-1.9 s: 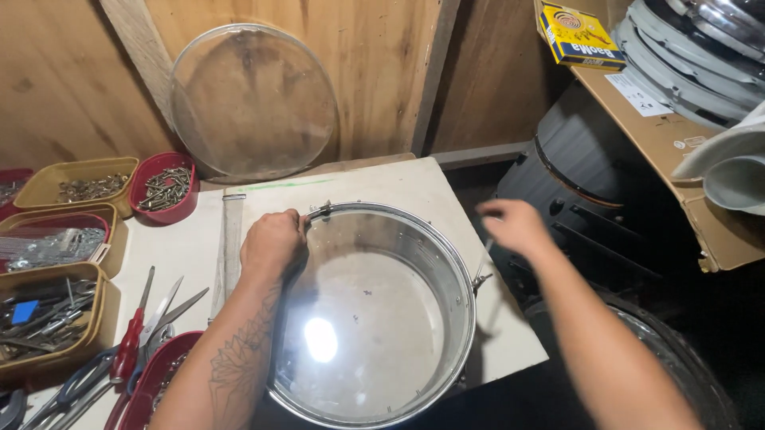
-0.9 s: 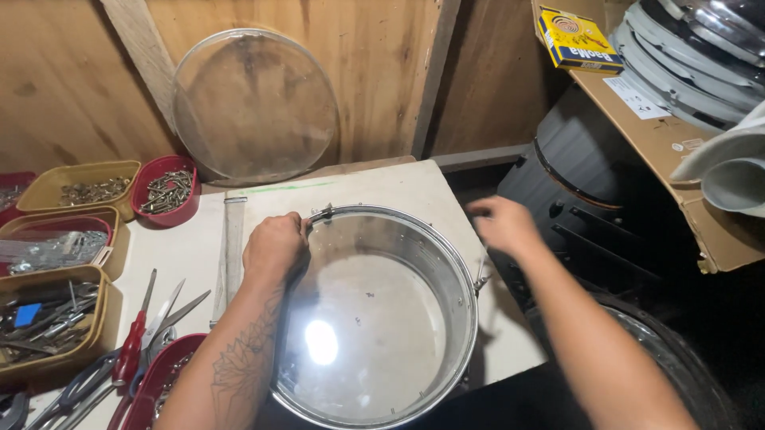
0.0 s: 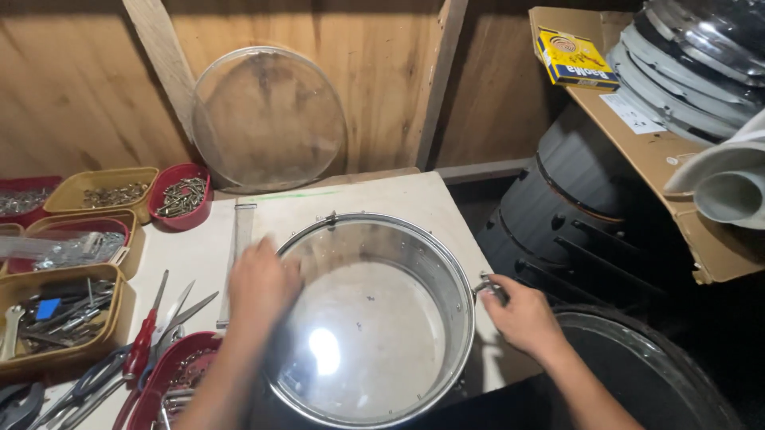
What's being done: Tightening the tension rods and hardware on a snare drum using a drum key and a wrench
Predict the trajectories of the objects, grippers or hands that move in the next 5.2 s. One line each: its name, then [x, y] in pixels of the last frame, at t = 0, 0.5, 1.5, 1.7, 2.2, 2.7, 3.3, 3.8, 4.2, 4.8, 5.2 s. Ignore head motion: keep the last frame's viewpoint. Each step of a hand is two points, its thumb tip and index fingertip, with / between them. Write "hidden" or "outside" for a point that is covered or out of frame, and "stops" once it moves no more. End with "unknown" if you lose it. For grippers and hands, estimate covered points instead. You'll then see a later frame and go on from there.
snare drum with clear heads: [371, 320] [359, 313] [349, 314] [349, 314] [351, 315] [353, 316] [357, 312] [358, 317] stops
steel wrench: [497, 290] [499, 271] [481, 282] [480, 282] [488, 289] [457, 297] [482, 263] [471, 315] [453, 261] [501, 290] [483, 298]
T-shaped drum key: [480, 287] [485, 266] [464, 281] [463, 281] [464, 284] [461, 287] [471, 283] [467, 286] [466, 282] [470, 287] [469, 292]
left hand: [290, 258]/[270, 246] [250, 313]/[243, 284] [262, 258]/[270, 236] [262, 257]/[269, 236] [260, 260]/[269, 236] [267, 258]/[271, 238] [268, 250]/[270, 241] [268, 254]/[272, 245] [263, 254]/[269, 243] [265, 253]/[267, 254] [267, 257]/[272, 254]
right hand: [485, 296]/[486, 282] [487, 279]/[492, 261] [467, 295]/[470, 273] [468, 299]/[468, 274] [496, 313]/[493, 283] [432, 340]/[438, 320] [493, 237]/[490, 230] [461, 358]/[456, 338] [419, 224]/[419, 209] [531, 294]/[531, 274] [470, 306]/[477, 298]

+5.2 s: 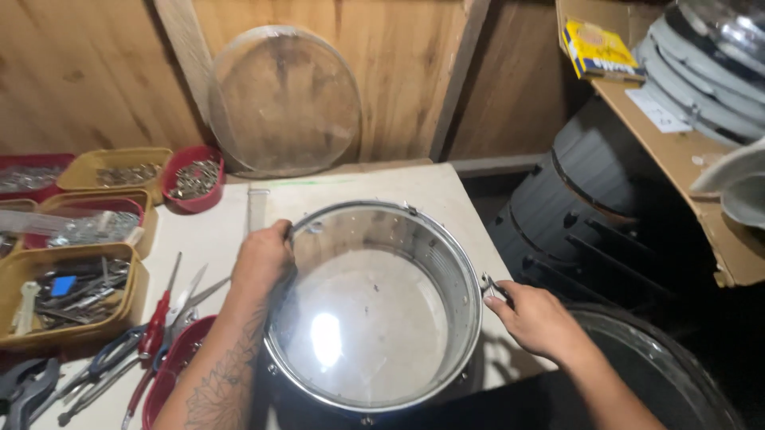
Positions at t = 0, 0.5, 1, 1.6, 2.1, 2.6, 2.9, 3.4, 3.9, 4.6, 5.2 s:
snare drum with clear heads: [373, 308] [373, 315] [371, 320] [372, 322] [372, 320] [375, 318] [376, 318] [373, 318] [375, 316] [374, 321] [365, 233]
steel wrench: [501, 293] [512, 260] [482, 256] [479, 252] [475, 251] [483, 251] [497, 262] [474, 273] [453, 241] [438, 220] [616, 365]
T-shaped drum key: [486, 285] [497, 257] [469, 257] [469, 256] [466, 256] [471, 258] [474, 259] [472, 257] [469, 253] hidden hidden
left hand: [284, 242]/[289, 239] [297, 237]/[302, 225] [300, 240]/[311, 226] [303, 238]/[311, 229] [305, 236]/[311, 224] [311, 234]/[311, 228] [313, 229]/[305, 235] [308, 232]/[308, 239] [309, 233]/[310, 230] [315, 226]/[303, 235] [329, 129]/[291, 141]
right hand: [488, 300]/[494, 292] [504, 263]/[502, 250] [476, 263]/[472, 250] [477, 258]/[463, 246] [474, 260]/[455, 253] [473, 269]/[468, 246] [509, 288]/[503, 260] [458, 325]/[467, 308] [404, 233]/[416, 219] [451, 236]/[458, 240] [615, 381]/[612, 392]

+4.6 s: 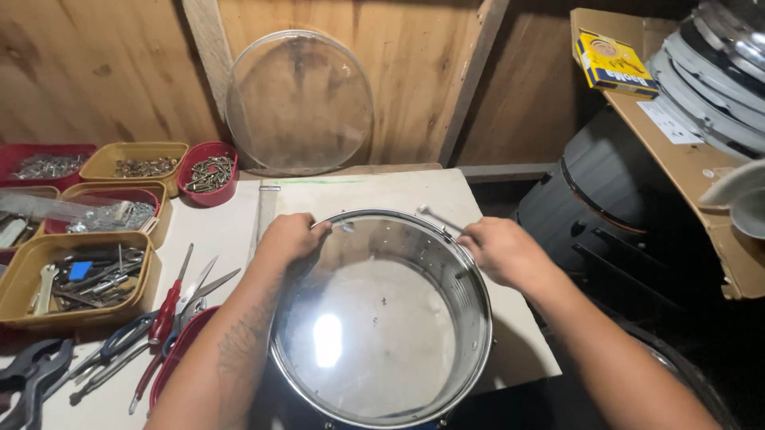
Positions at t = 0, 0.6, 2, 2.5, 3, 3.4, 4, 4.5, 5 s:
snare drum with clear heads: [380, 319] [377, 232] [433, 310] [426, 295] [403, 291] [406, 279] [402, 274] stops
steel wrench: [447, 222] [621, 374] [585, 365] [587, 378] [577, 373] [553, 344] [498, 286] [491, 302] [490, 312]
left hand: [325, 224]/[313, 232] [344, 128]/[307, 139] [338, 392]/[337, 388] [324, 367]/[318, 379] [302, 360]/[301, 376] [302, 353]/[315, 354] [308, 358]/[306, 348] [476, 336]/[466, 298] [486, 321]/[482, 310]
right hand: [459, 239]/[466, 243] [619, 391]/[616, 402] [579, 380]/[565, 372] [584, 398]/[569, 389] [574, 392]/[561, 383] [554, 370]/[539, 360] [515, 300]/[499, 278] [518, 312]/[498, 286] [522, 316]/[488, 293]

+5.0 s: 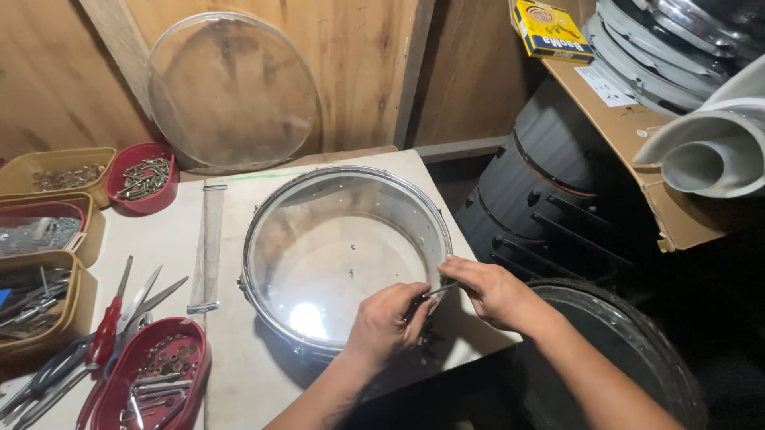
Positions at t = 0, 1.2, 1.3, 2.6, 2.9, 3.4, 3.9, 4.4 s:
steel wrench: [441, 289] [434, 292] [439, 290] [422, 305] [437, 253] [491, 264] [465, 308] [452, 251]
left hand: [433, 299]/[429, 289] [418, 304]/[413, 311] [422, 306]/[415, 312] [423, 343]/[392, 347] [415, 334]/[391, 348] [405, 325]/[381, 343] stops
right hand: [476, 289]/[441, 270] [464, 276]/[444, 267] [466, 272]/[447, 265] [425, 318]/[416, 314] [408, 227]/[396, 218] [516, 253]/[518, 253] [455, 368]/[454, 341] [428, 210]/[432, 199]

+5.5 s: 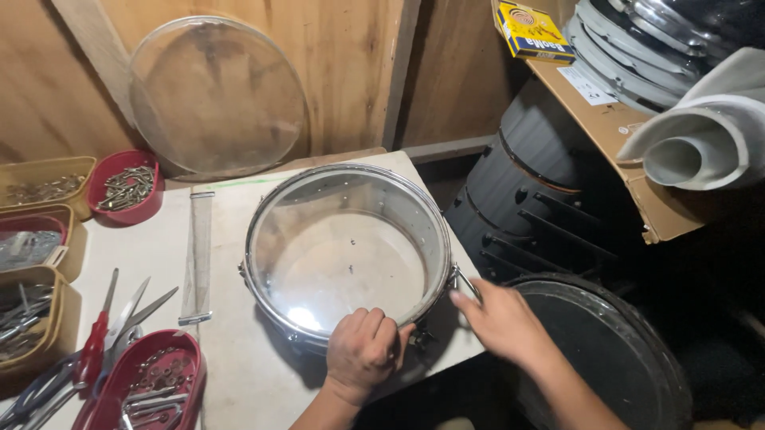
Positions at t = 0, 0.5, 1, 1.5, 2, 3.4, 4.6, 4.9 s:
snare drum with clear heads: [348, 257] [334, 264] [330, 264] [328, 268] [329, 268] [339, 264] [346, 259] [346, 257]
steel wrench: [471, 288] [454, 295] [475, 253] [469, 253] [462, 255] [481, 286] [488, 266] [479, 289]
T-shaped drum key: [454, 276] [446, 288] [465, 259] [458, 262] [454, 264] [458, 270] [462, 275] [457, 264]
left hand: [411, 324]/[385, 341] [384, 343]/[353, 356] [386, 349]/[343, 365] [335, 331]/[295, 355] [336, 331]/[296, 353] [416, 338]/[392, 347] [409, 342]/[383, 345] [414, 338]/[387, 340]
right hand: [454, 295]/[468, 283] [437, 298]/[450, 314] [469, 261]/[478, 266] [466, 261]/[484, 277] [454, 259]/[480, 275] [517, 333]/[498, 307] [516, 255]/[513, 253] [492, 338]/[490, 315]

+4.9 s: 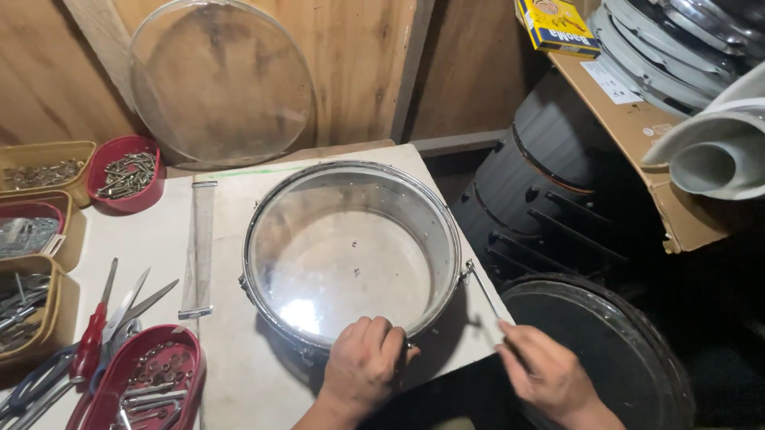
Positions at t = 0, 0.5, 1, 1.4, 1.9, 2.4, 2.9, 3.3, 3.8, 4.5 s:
snare drum with clear heads: [351, 259] [351, 264] [354, 264] [353, 263] [347, 267] [330, 270] stops
steel wrench: [489, 296] [427, 252] [461, 243] [463, 223] [451, 237] [460, 210] [422, 220] [418, 220] [411, 221] [444, 219]
T-shaped drum key: [467, 269] [468, 270] [469, 271] [469, 267] [469, 262] [468, 256] hidden hidden hidden [447, 241]
left hand: [421, 348]/[392, 347] [420, 349]/[393, 346] [420, 349]/[389, 348] [420, 349]/[393, 345] [407, 362]/[381, 354] [347, 377]/[331, 366] [331, 377]/[310, 375] [334, 377]/[312, 372] [334, 374]/[315, 368] [343, 376]/[315, 369]
right hand: [501, 348]/[500, 324] [395, 258]/[407, 249] [447, 218]/[454, 195] [452, 244]/[475, 262] [446, 259]/[465, 268] [458, 231]/[487, 248] [428, 236]/[452, 246] [425, 236]/[449, 241] [421, 234]/[447, 242] [444, 190]/[440, 172]

